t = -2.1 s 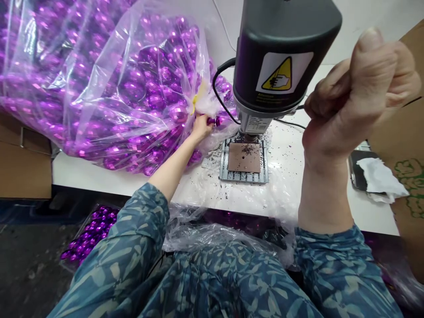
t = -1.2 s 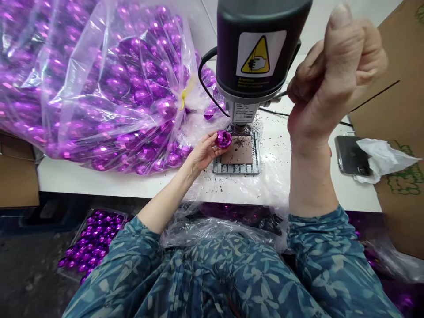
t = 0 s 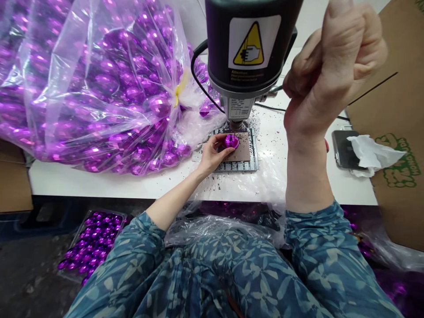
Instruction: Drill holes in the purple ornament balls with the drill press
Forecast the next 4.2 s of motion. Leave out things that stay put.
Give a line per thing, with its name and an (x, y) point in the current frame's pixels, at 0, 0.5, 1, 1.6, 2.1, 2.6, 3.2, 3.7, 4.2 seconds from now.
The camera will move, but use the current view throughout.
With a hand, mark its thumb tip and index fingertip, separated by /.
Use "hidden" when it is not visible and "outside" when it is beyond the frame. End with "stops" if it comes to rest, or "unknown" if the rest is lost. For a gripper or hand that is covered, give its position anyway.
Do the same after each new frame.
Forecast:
purple ornament ball: (231, 142) (231, 138) (232, 142) (234, 142) (234, 142) (234, 143) (231, 153) hidden hidden
drill press feed lever: (279, 88) (281, 85) (281, 84) (278, 90) (274, 98) (275, 100) (279, 85) (280, 83) (280, 81)
left hand: (236, 147)/(227, 137) (234, 141)/(228, 132) (235, 147)/(228, 136) (239, 150)/(232, 138) (239, 150)/(231, 137) (239, 150)/(231, 138) (239, 160)/(233, 149) (199, 138)/(205, 138) (208, 114)/(201, 107)
right hand: outside/(307, 64) outside/(324, 33) outside/(319, 37) outside/(311, 73) (317, 80)/(297, 123) (294, 110)/(287, 136) outside/(326, 40) outside/(330, 50) unknown

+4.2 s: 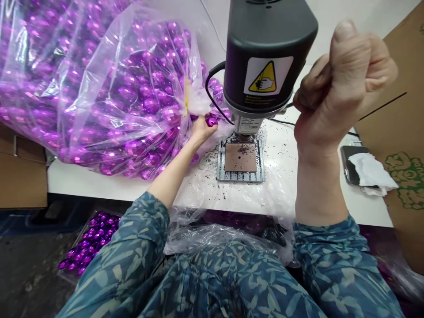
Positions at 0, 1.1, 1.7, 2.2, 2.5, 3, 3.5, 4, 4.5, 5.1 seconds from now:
purple ornament ball: (211, 121) (237, 153) (241, 154) (241, 154) (241, 153) (241, 154) (241, 153) (233, 217) hidden hidden
purple ornament ball: hidden hidden hidden hidden hidden hidden hidden (204, 131) (209, 128) (222, 151)
drill press feed lever: (290, 105) (290, 109) (291, 109) (288, 112) (285, 117) (282, 118) (283, 117) (288, 106) (287, 107) (287, 110)
left hand: (216, 125)/(210, 118) (240, 160)/(235, 146) (246, 162)/(239, 148) (245, 163)/(240, 147) (245, 163)/(239, 146) (246, 163)/(238, 147) (247, 162)/(239, 148) (239, 239)/(247, 221) (211, 134)/(209, 124) (220, 147)/(222, 143)
right hand: outside/(331, 86) (384, 25)/(331, 80) (382, 38)/(329, 81) (370, 57)/(324, 99) (348, 97)/(309, 130) (308, 127)/(297, 147) (314, 107)/(300, 143) (348, 31)/(331, 87) (346, 20)/(321, 85) (369, 47)/(324, 82)

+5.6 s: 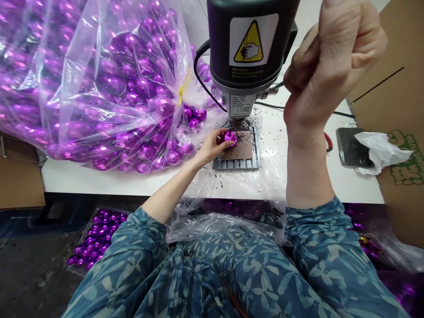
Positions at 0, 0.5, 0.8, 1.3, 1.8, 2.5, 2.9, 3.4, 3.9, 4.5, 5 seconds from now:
purple ornament ball: (230, 139) (232, 142) (236, 141) (236, 141) (236, 140) (236, 141) (229, 194) hidden hidden hidden hidden
purple ornament ball: hidden hidden hidden hidden hidden hidden hidden (191, 114) (209, 132) (227, 138) (232, 139)
drill press feed lever: (280, 85) (280, 84) (279, 85) (275, 90) (274, 94) (275, 89) (280, 82) stops
left hand: (233, 141)/(230, 131) (236, 150)/(234, 135) (241, 150)/(233, 135) (242, 150)/(234, 134) (240, 150)/(234, 134) (241, 149)/(234, 134) (238, 204)/(245, 191) (198, 125)/(199, 119) (205, 127)/(211, 120) (230, 140)/(225, 131) (234, 144)/(231, 132)
right hand: outside/(308, 50) outside/(306, 48) outside/(311, 50) (336, 42)/(296, 97) (307, 86)/(292, 123) (319, 21)/(300, 85) outside/(319, 36) outside/(320, 38) outside/(317, 36) outside/(325, 42) outside/(324, 39)

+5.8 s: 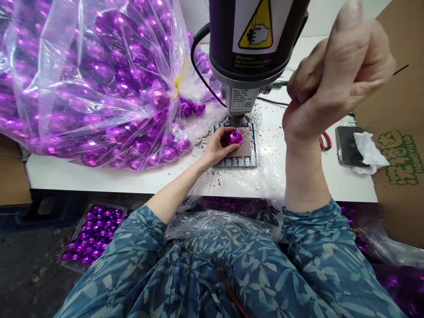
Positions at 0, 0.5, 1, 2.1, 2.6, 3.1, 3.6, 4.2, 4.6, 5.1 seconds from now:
purple ornament ball: (236, 138) (235, 137) (235, 136) (227, 150) hidden hidden hidden hidden hidden hidden
purple ornament ball: hidden hidden hidden hidden hidden (200, 108) (215, 127) (231, 134) (235, 138) (235, 137)
drill press feed lever: (282, 84) (281, 89) (281, 87) (288, 72) (289, 70) (289, 70) (288, 70) (287, 73) (287, 74) (283, 85)
left hand: (240, 145)/(235, 131) (241, 145)/(231, 134) (241, 145)/(231, 134) (237, 160)/(232, 149) (204, 134)/(209, 131) (206, 107)/(203, 105) (212, 123)/(207, 118) (234, 143)/(228, 126) (240, 144)/(233, 130) (241, 144)/(232, 131)
right hand: (353, 16)/(306, 79) (322, 73)/(299, 117) (318, 74)/(304, 116) outside/(343, 2) outside/(342, 4) outside/(342, 7) unknown

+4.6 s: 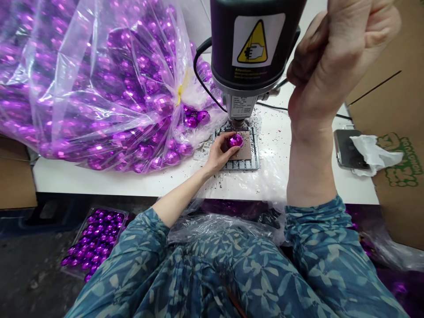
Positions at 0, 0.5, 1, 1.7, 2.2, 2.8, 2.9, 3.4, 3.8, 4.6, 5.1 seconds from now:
purple ornament ball: (235, 141) (236, 141) (236, 141) (231, 158) hidden hidden hidden hidden hidden hidden hidden
purple ornament ball: (203, 117) (203, 117) (203, 117) (203, 117) (203, 117) (195, 122) (210, 134) (228, 137) (234, 140) stops
drill press feed lever: (283, 83) (278, 93) (278, 99) (284, 79) (285, 77) (285, 79) (284, 80) (284, 81) (284, 81) (277, 94) (276, 97)
left hand: (240, 148)/(234, 134) (241, 148)/(232, 135) (240, 148)/(233, 135) (237, 171)/(238, 159) (199, 121)/(202, 118) (203, 124)/(194, 114) (210, 132)/(206, 122) (230, 139)/(224, 129) (236, 148)/(231, 133) (242, 151)/(234, 135) (241, 151)/(234, 135)
right hand: outside/(325, 30) (342, 60)/(298, 111) (293, 111)/(289, 137) outside/(321, 23) outside/(328, 16) outside/(329, 29) outside/(328, 31) outside/(332, 29) outside/(329, 33) (351, 44)/(305, 106) (305, 97)/(297, 129)

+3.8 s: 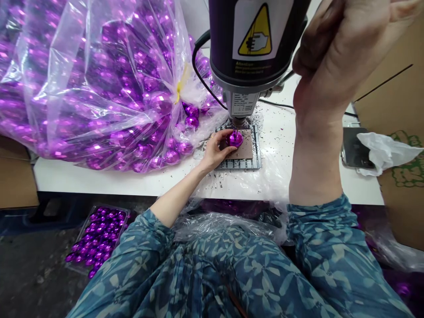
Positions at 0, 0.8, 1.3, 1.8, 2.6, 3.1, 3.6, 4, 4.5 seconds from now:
purple ornament ball: hidden hidden hidden hidden hidden (202, 119) (220, 135) (230, 136) (236, 141)
drill press feed lever: (288, 76) (282, 90) (280, 94) (281, 93) (288, 72) (288, 74) (288, 77) stops
left hand: (237, 147)/(232, 131) (243, 150)/(235, 133) (242, 151)/(235, 133) (243, 150)/(235, 134) (197, 127)/(203, 118) (202, 118)/(200, 111) (224, 136)/(215, 129) (228, 134)/(225, 129) (236, 146)/(232, 134)
right hand: outside/(341, 20) (373, 29)/(311, 103) (312, 93)/(302, 128) (323, 74)/(296, 122) outside/(337, 24) unknown

